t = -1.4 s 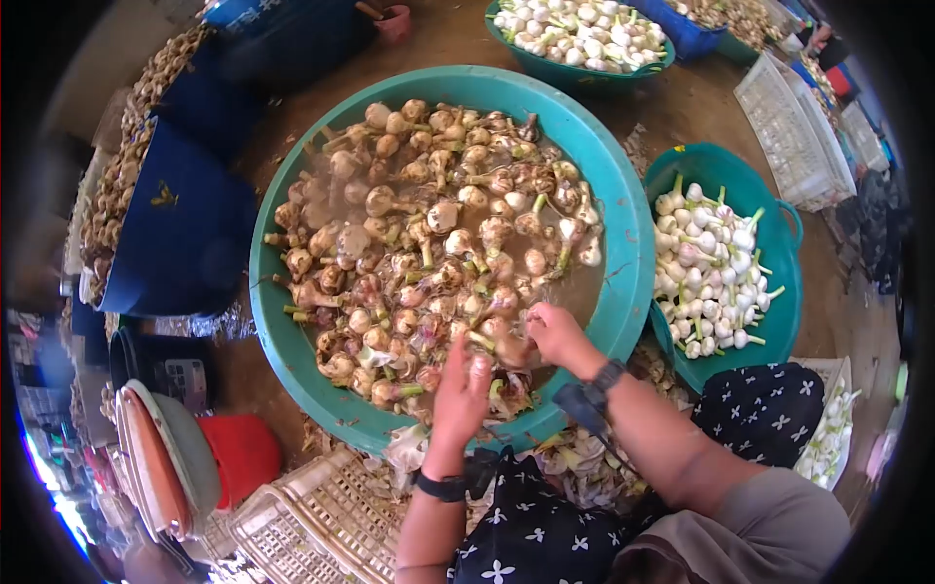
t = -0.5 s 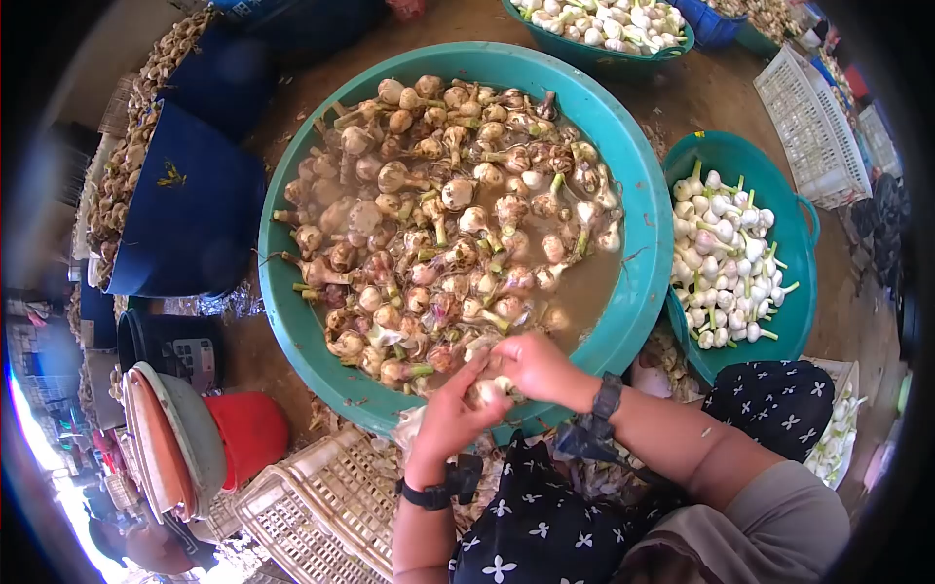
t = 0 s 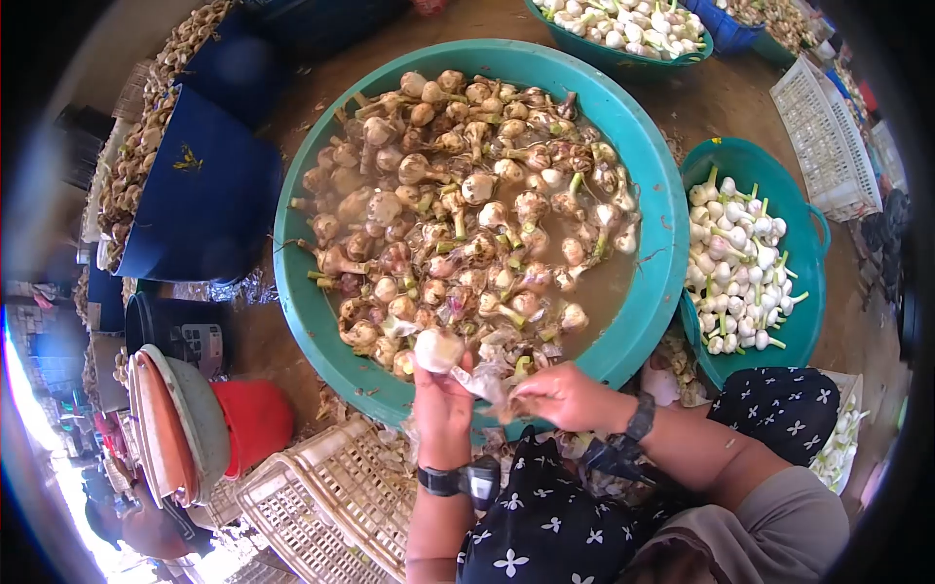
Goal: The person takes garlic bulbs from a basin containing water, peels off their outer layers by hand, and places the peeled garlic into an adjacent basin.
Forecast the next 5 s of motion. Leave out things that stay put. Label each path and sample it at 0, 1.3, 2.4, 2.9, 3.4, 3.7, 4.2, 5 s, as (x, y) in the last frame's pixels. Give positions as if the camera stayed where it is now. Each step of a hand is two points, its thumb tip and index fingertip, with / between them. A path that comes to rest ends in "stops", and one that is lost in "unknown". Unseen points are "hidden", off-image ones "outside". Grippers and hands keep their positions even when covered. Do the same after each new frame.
garlic bulb with green stem: (438, 350) (449, 378) (468, 379) (463, 381) (439, 384) (361, 432) hidden hidden
garlic bulb with green stem: (573, 315) (573, 315) (573, 315) (573, 315) (573, 315) (573, 315) (544, 331) (497, 356)
left hand: (415, 350)/(435, 337) (461, 392)/(426, 352) (500, 392)/(452, 358) (500, 393)/(445, 357) (398, 386)/(447, 366) (333, 447)/(362, 414) (416, 372)/(418, 355) (488, 344)/(498, 345)
right hand: (527, 380)/(516, 374) (474, 381)/(460, 360) (499, 374)/(503, 362) (499, 370)/(496, 362) (478, 384)/(470, 366) (505, 352)/(503, 337) (541, 307)/(546, 295) (528, 355)/(537, 357)

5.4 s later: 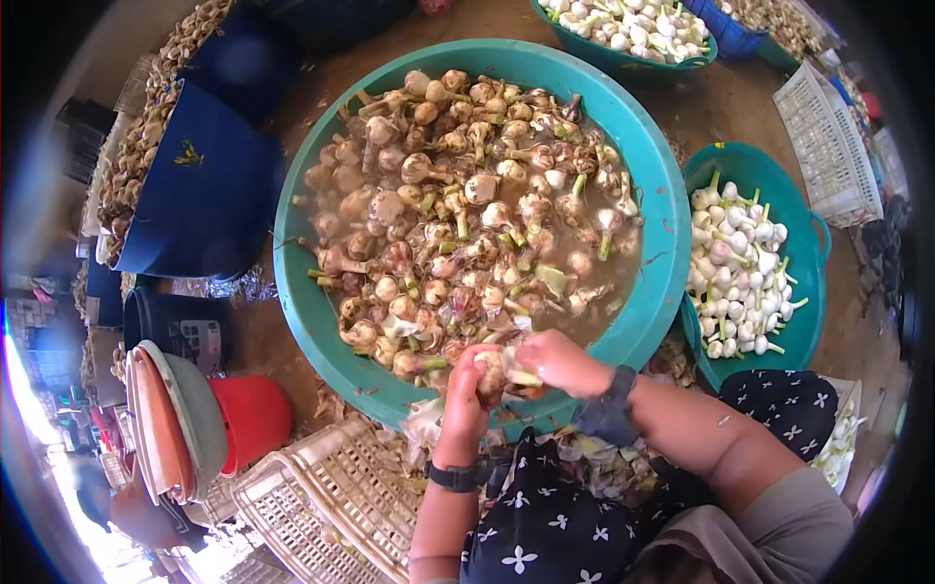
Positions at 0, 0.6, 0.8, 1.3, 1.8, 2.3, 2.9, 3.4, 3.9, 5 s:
garlic bulb with green stem: (492, 374) (459, 362) (419, 376) hidden hidden hidden hidden hidden hidden hidden
garlic bulb with green stem: hidden hidden hidden (555, 325) (490, 368) (509, 364) (448, 366) (471, 372) (463, 372) (825, 254)
left hand: (478, 355)/(492, 348) (450, 365)/(446, 346) (406, 367)/(421, 357) (340, 414)/(374, 380) (470, 349)/(489, 355) (502, 386)/(502, 351) (418, 367)/(426, 362) (485, 387)/(469, 388) (471, 388)/(456, 391) (427, 366)/(444, 356)
right hand: (514, 352)/(519, 363) (512, 370)/(504, 378) (584, 315)/(565, 316) (564, 328)/(580, 333) (503, 372)/(514, 379) (512, 340)/(507, 353) (540, 355)/(532, 339) (499, 360)/(513, 366) (515, 360)/(528, 360) (584, 257)/(581, 240)

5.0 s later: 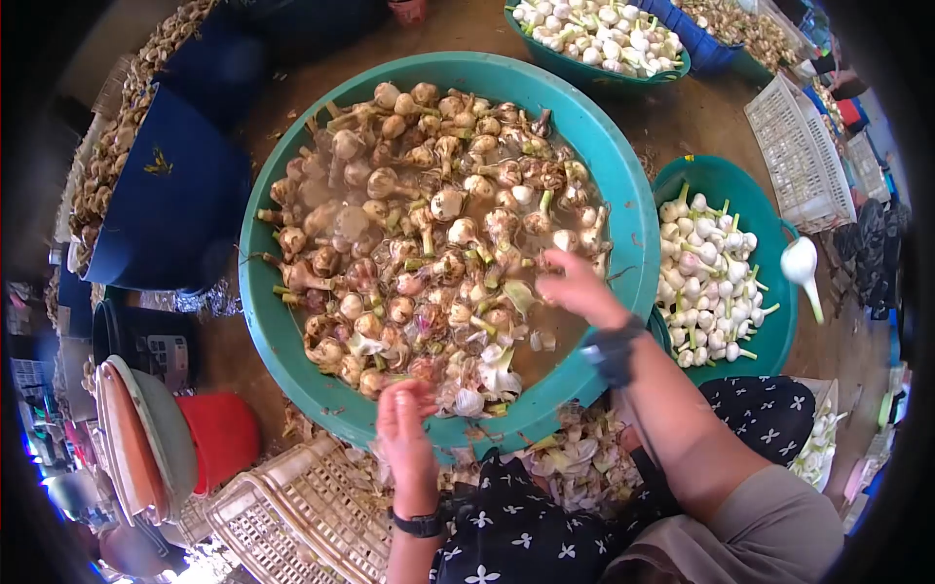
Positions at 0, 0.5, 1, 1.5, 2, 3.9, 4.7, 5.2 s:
garlic bulb with green stem: hidden (458, 389) (453, 386) (394, 376) (454, 361) hidden hidden hidden
garlic bulb with green stem: (541, 258) (541, 258) (541, 258) (541, 258) (541, 258) hidden (464, 375) (494, 375)
left hand: (393, 387)/(411, 377) (451, 367)/(445, 364) (448, 376)/(452, 355) (381, 383)/(396, 367) (406, 344)/(419, 346) (499, 395)/(487, 360) (409, 365)/(422, 373) (466, 393)/(458, 399)
right hand: (551, 273)/(549, 255) (478, 402)/(477, 394) (468, 378)/(477, 393) (517, 351)/(499, 357) (473, 368)/(488, 361) (506, 350)/(498, 350) (494, 401)/(486, 389) (489, 377)/(498, 379)

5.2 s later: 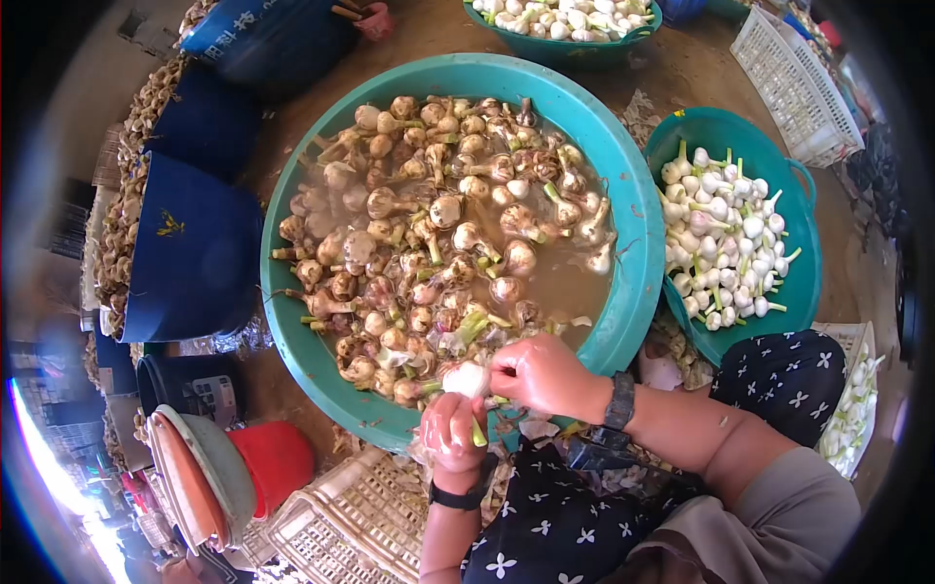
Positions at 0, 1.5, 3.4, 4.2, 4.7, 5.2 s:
garlic bulb with green stem: (466, 384) (735, 284) hidden hidden hidden hidden
garlic bulb with green stem: hidden hidden hidden (446, 358) (522, 336) hidden
left hand: (476, 393)/(468, 400) (516, 422)/(524, 278) (465, 366)/(477, 354) (422, 363)/(431, 347) (448, 400)/(473, 335) (451, 339)/(471, 328)
right hand: (496, 375)/(505, 376) (563, 268)/(578, 259) (492, 396)/(498, 388) (513, 385)/(507, 389) (542, 277)/(538, 250) (486, 330)/(481, 313)

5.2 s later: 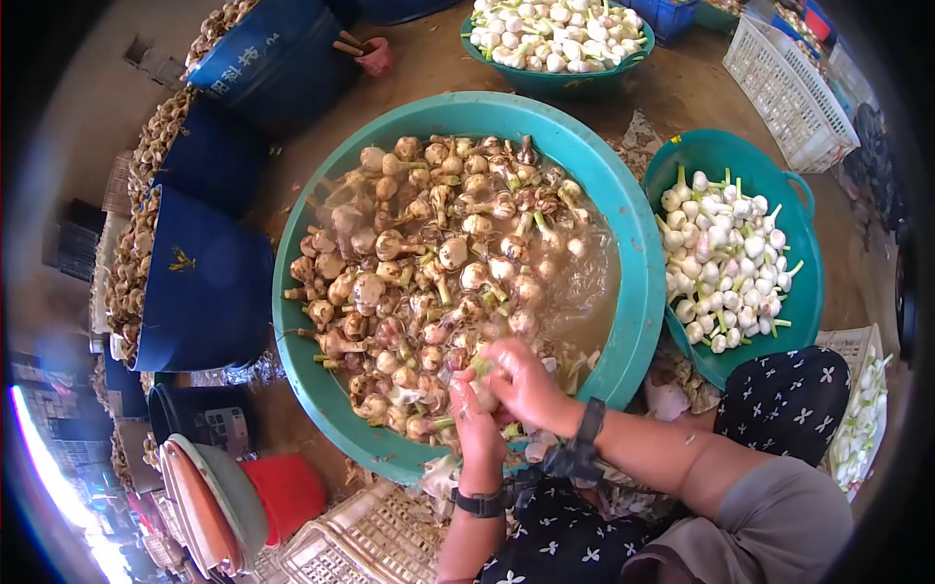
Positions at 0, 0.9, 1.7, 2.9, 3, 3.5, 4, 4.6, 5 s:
garlic bulb with green stem: (484, 388) (495, 386) (770, 236) hidden hidden hidden hidden hidden hidden
garlic bulb with green stem: hidden hidden hidden (483, 411) (487, 410) (480, 400) (531, 342) hidden hidden
garlic bulb with green stem: hidden hidden hidden hidden hidden hidden hidden (485, 384) (479, 408)
left hand: (459, 379)/(478, 368) (486, 413)/(485, 392) (465, 407)/(486, 333) (470, 388)/(491, 385) (470, 389)/(491, 381) (467, 410)/(456, 393) (463, 444)/(478, 375) (461, 382)/(493, 367) (463, 392)/(481, 389)
right hand: (492, 370)/(487, 354) (498, 372)/(490, 386) (576, 248)/(581, 256) (500, 413)/(511, 411) (498, 406)/(507, 413) (504, 390)/(498, 401) (559, 292)/(559, 286) (494, 376)/(484, 363) (496, 409)/(509, 405)

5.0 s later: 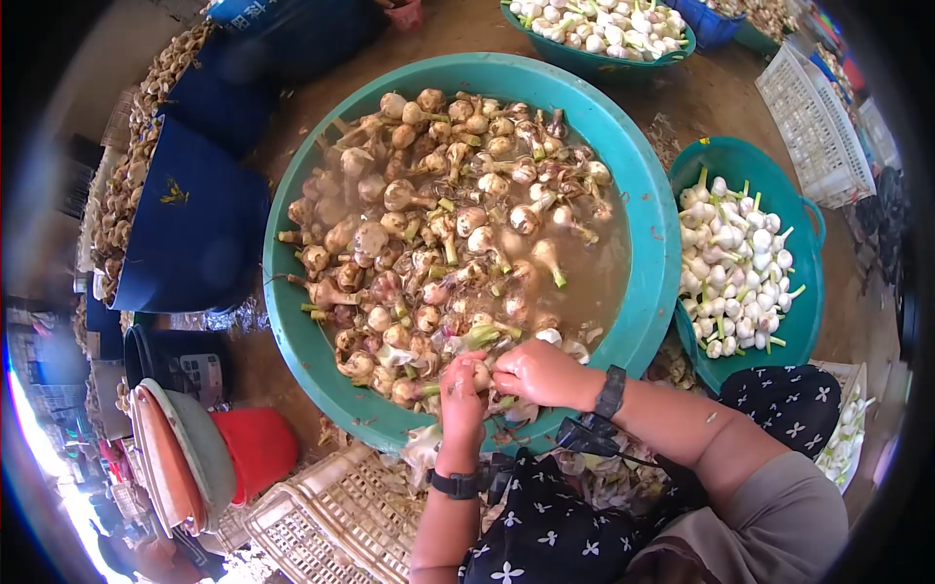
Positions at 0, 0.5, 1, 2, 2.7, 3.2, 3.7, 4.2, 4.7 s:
garlic bulb with green stem: (479, 377) (480, 377) (505, 382) (449, 364) hidden hidden hidden hidden hidden
garlic bulb with green stem: hidden hidden hidden hidden (487, 360) (474, 370) (484, 383) (491, 365) (558, 298)
left hand: (464, 358)/(483, 357) (475, 371)/(483, 352) (499, 385)/(501, 366) (433, 369)/(429, 370) (466, 335)/(487, 337) (456, 347)/(478, 343) (474, 367)/(488, 363) (467, 377)/(465, 357) (492, 427)/(485, 328)
right hand: (499, 380)/(512, 378) (497, 358)/(499, 373) (500, 349)/(500, 363) (554, 345)/(540, 339) (504, 374)/(510, 374) (494, 378)/(506, 388) (502, 369)/(499, 373) (511, 364)/(498, 367) (594, 287)/(585, 279)

